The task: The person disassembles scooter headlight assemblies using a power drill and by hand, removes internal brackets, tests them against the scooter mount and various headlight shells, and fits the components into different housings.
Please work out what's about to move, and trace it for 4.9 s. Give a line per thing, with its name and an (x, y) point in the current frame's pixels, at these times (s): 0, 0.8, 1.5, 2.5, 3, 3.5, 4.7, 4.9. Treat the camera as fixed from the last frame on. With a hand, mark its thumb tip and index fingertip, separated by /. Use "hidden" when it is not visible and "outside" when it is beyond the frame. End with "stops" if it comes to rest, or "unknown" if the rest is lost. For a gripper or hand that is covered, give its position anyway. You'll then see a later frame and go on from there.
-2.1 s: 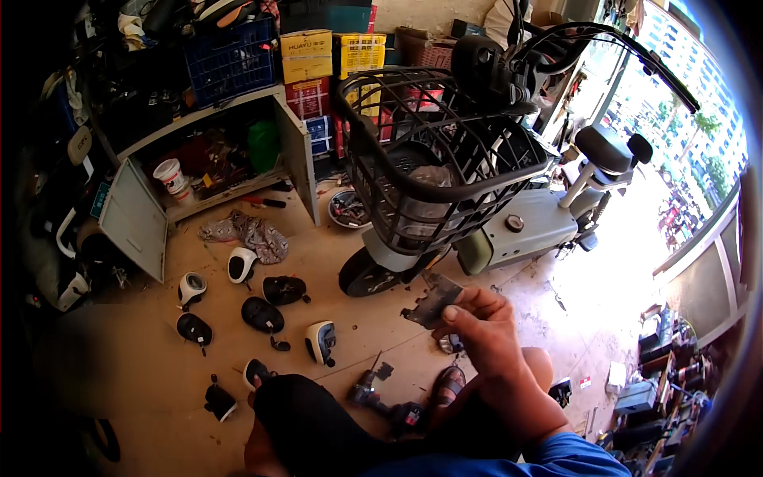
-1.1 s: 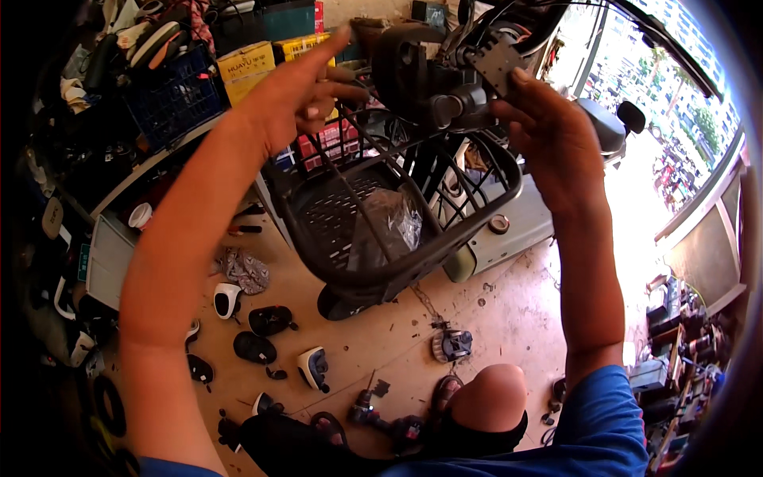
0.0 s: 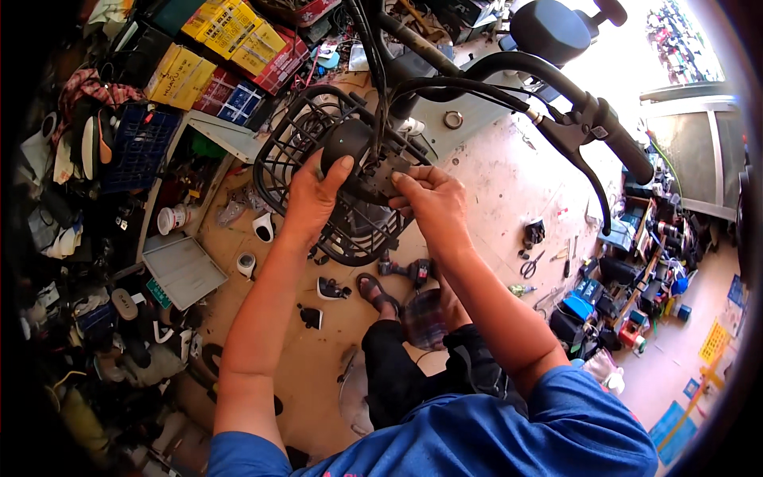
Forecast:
notched dark cover plate: (386, 176) (385, 170) (385, 168) (458, 220) (434, 245) (413, 291) (386, 254) (376, 257)
black headlight shell with cream face: (330, 289) (330, 289) (330, 289) (330, 289) (330, 289) (330, 289) (340, 247) (340, 256)
left hand: (348, 155)/(352, 152) (364, 181)/(346, 152) (368, 182)/(344, 146) (323, 183)/(315, 166) (330, 271)/(318, 241) (372, 311)/(365, 295) (342, 253)/(348, 252) (339, 265)/(348, 255)
right hand: (397, 175)/(401, 179) (393, 174)/(397, 181) (389, 171)/(396, 180) (469, 222)/(468, 227) (450, 246)/(446, 250) (420, 290)/(424, 292) (392, 254)/(393, 251) (385, 258)/(384, 254)

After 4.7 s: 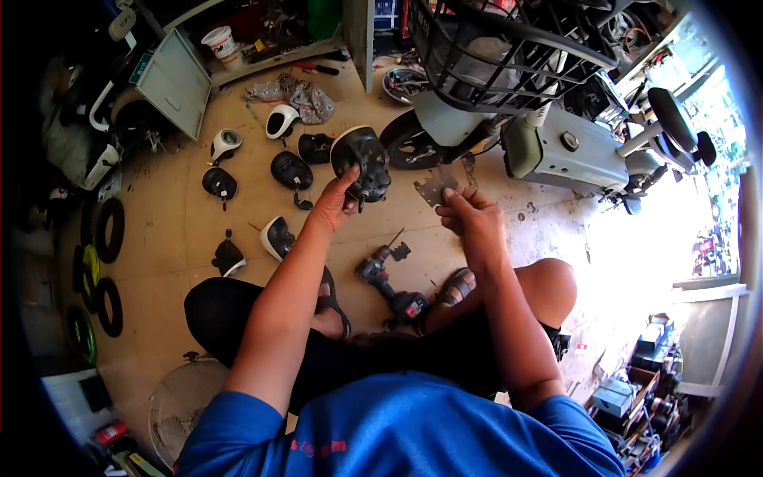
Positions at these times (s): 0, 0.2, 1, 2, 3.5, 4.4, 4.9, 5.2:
notched dark cover plate: (436, 187) (420, 179) (442, 197) (427, 196) (382, 167) stops
black headlight shell with cream face: (360, 161) (362, 151) (371, 194) (338, 239) stops
black headlight with white rim and keys: (278, 237) (278, 237) (278, 237) (273, 232) (377, 153) stops
left hand: (357, 168)/(359, 183) (351, 160)/(366, 172) (368, 191)/(372, 214) (292, 239)/(251, 245) (365, 180)/(354, 149) (347, 177)/(365, 168) (348, 176)/(357, 164) (350, 181)/(367, 171)
right hand: (448, 192)/(448, 193) (434, 186)/(431, 188) (453, 203)/(453, 205) (441, 200)/(439, 202) (399, 173)/(398, 176) (393, 171)/(393, 176) stops

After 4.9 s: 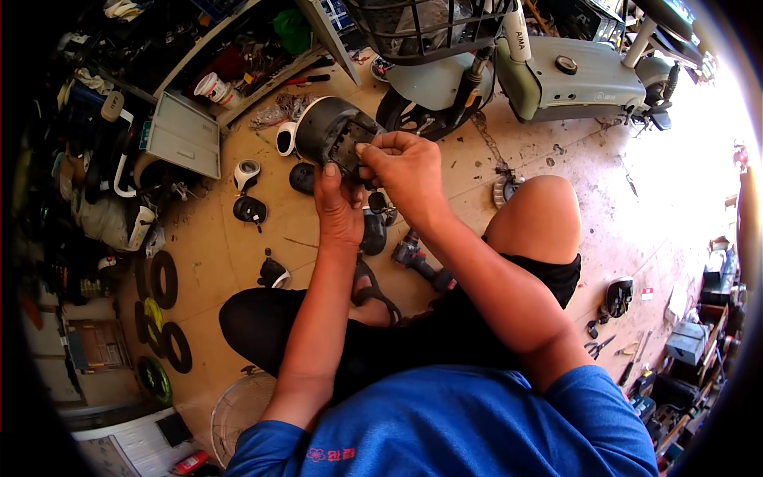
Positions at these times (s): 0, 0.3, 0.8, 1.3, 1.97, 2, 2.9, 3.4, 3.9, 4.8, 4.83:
notched dark cover plate: (351, 145) (355, 148) (361, 150) (384, 175) (396, 166) (391, 164) (383, 150) (379, 145) (394, 150) hidden hidden
black headlight with white rim and keys: (335, 135) (336, 135) (341, 140) (358, 169) (351, 169) (348, 167) (344, 156) (332, 152) (345, 139) (378, 145) (377, 146)
left hand: (329, 164)/(344, 151) (330, 167)/(354, 155) (347, 167)/(345, 152) (393, 179)/(388, 163) (402, 172)/(406, 158) (395, 170)/(406, 159) (386, 157)/(402, 151) (390, 164)/(378, 146) (399, 172)/(372, 141) (421, 177)/(371, 136) (420, 177)/(369, 137)
right hand: (363, 148)/(368, 151) (366, 148)/(371, 154) (369, 150)/(381, 157) (385, 161)/(411, 144) (432, 164)/(419, 139) (436, 162)/(421, 141) (438, 175)/(438, 169) (440, 156)/(441, 148) (418, 166)/(419, 159) (432, 162)/(436, 161) (430, 162)/(434, 162)

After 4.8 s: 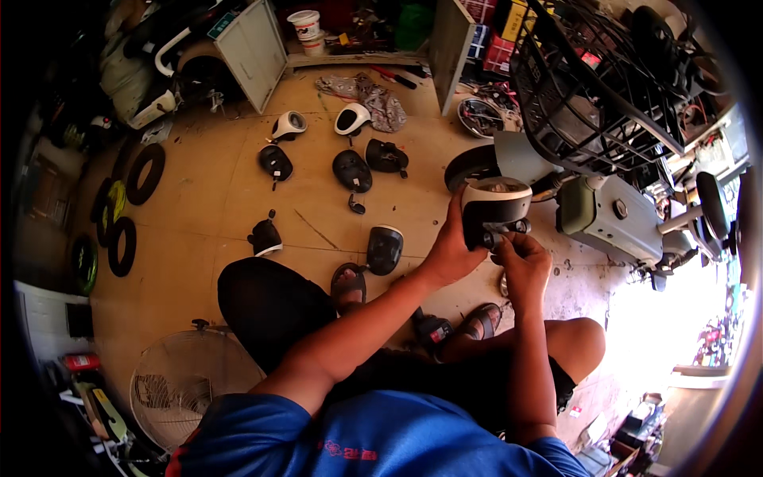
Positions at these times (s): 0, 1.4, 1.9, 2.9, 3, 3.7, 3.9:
left hand: (485, 243)/(464, 184) (476, 241)/(453, 185) (473, 242)/(452, 185) (470, 249)/(461, 188) stops
right hand: (502, 237)/(501, 237) (502, 242)/(501, 237) (493, 245)/(496, 246) (491, 247)/(489, 253) (493, 245)/(489, 251) (494, 239)/(485, 240) (492, 247)/(493, 242)

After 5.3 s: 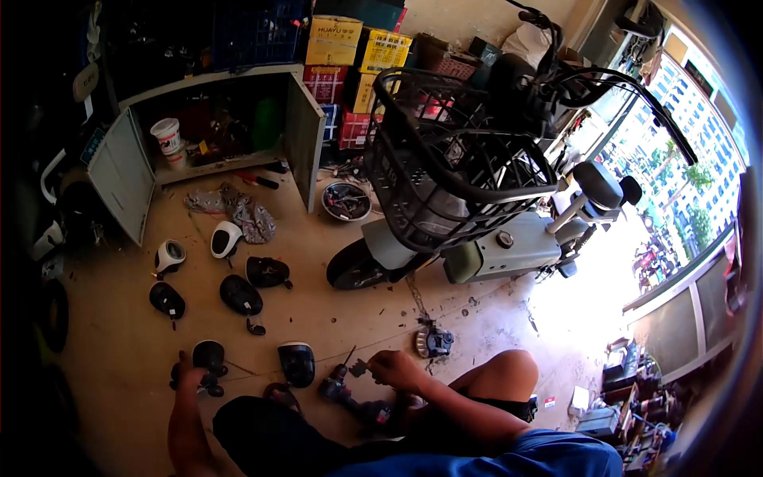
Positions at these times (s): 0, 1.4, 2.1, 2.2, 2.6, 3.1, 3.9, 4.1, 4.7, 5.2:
black headlight shell with cream face: (297, 364) (297, 364) (297, 364) (297, 364) (297, 364) (295, 364) (293, 365) (287, 357) (223, 315) (211, 311)
black headlight with white rim and keys: (207, 360) (159, 347) stops
white round-lens headlight with exposed wiring: (169, 256) (160, 249) (220, 327) (241, 339) (253, 353) (248, 349) (219, 358) (206, 340) (189, 339) (182, 346)
black oval headlight shell with key fob: (241, 295) (241, 295) (241, 295) (241, 295) (241, 295) (241, 295) (241, 295) (241, 295) (195, 289) (179, 280)
left hand: (204, 376)/(182, 354) (170, 263)/(150, 239) (214, 364)/(194, 286) (229, 372)/(210, 299) (244, 386)/(228, 324) (234, 353)/(237, 334) (215, 362)/(204, 358) (200, 343)/(189, 342) (185, 345)/(179, 348) (205, 293)/(183, 279)
right hand: (367, 365)/(370, 371) (379, 377)/(383, 377) (315, 348)/(306, 326) (308, 364)/(298, 339) (303, 383)/(293, 355) (286, 379)/(287, 359) (295, 369)/(317, 358) (286, 360)/(301, 353) (234, 329)/(241, 318) (268, 289)/(263, 257)

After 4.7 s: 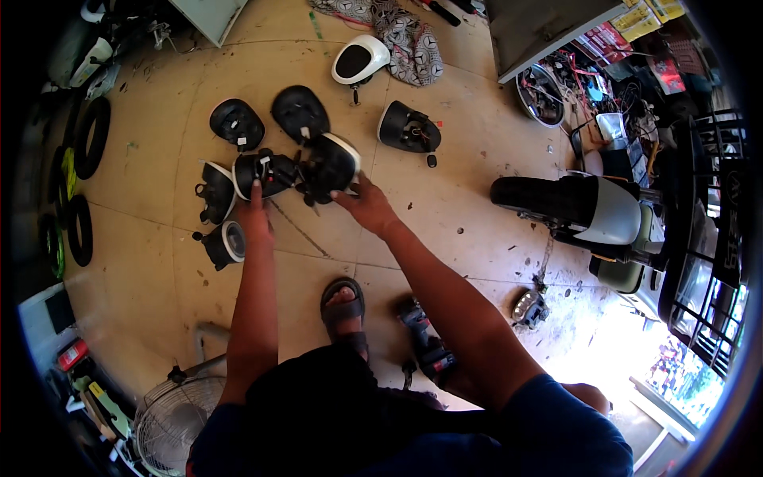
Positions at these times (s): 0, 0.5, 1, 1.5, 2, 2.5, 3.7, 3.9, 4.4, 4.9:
black headlight shell with cream face: (330, 166) (313, 155) stops
white headlight shell with black screen: (360, 60) (360, 60) (363, 52) (308, 96) (260, 131) (271, 141) stops
black oval headlight shell with key fob: (300, 113) (279, 94) stops
black headlight shell with red connector: (409, 128) (402, 126) (392, 216) (386, 137) (362, 138) stops
cordless power drill: (423, 337) (423, 337) (423, 337) (423, 337) (423, 337) (424, 324) (457, 211) stops
multi-LED headlamp unit: (529, 306) (529, 306) (529, 306) (529, 306) (529, 306) (529, 306) (534, 312) (533, 307) (403, 268) (275, 248)
small black notched bracket: (453, 298) (453, 298) (453, 298) (453, 298) (453, 298) (453, 298) (453, 298) (453, 298) (453, 298) (452, 266)
left hand: (255, 183)/(245, 181) (315, 130)/(285, 101) (365, 74)/(343, 44) (280, 118)/(326, 99) (246, 153)/(263, 131) (264, 175)/(284, 166) (350, 285)/(352, 282) (369, 286)/(367, 273) (394, 288)/(393, 265) (269, 259)/(263, 242)
right hand: (337, 191)/(353, 173) (409, 151)/(425, 109) (388, 236)/(418, 207) (380, 154)/(410, 137) (429, 265)/(448, 248) (407, 328)/(424, 316) (518, 303)/(547, 302) (523, 302)/(538, 302) (424, 281)/(432, 268) (438, 269)/(454, 264)

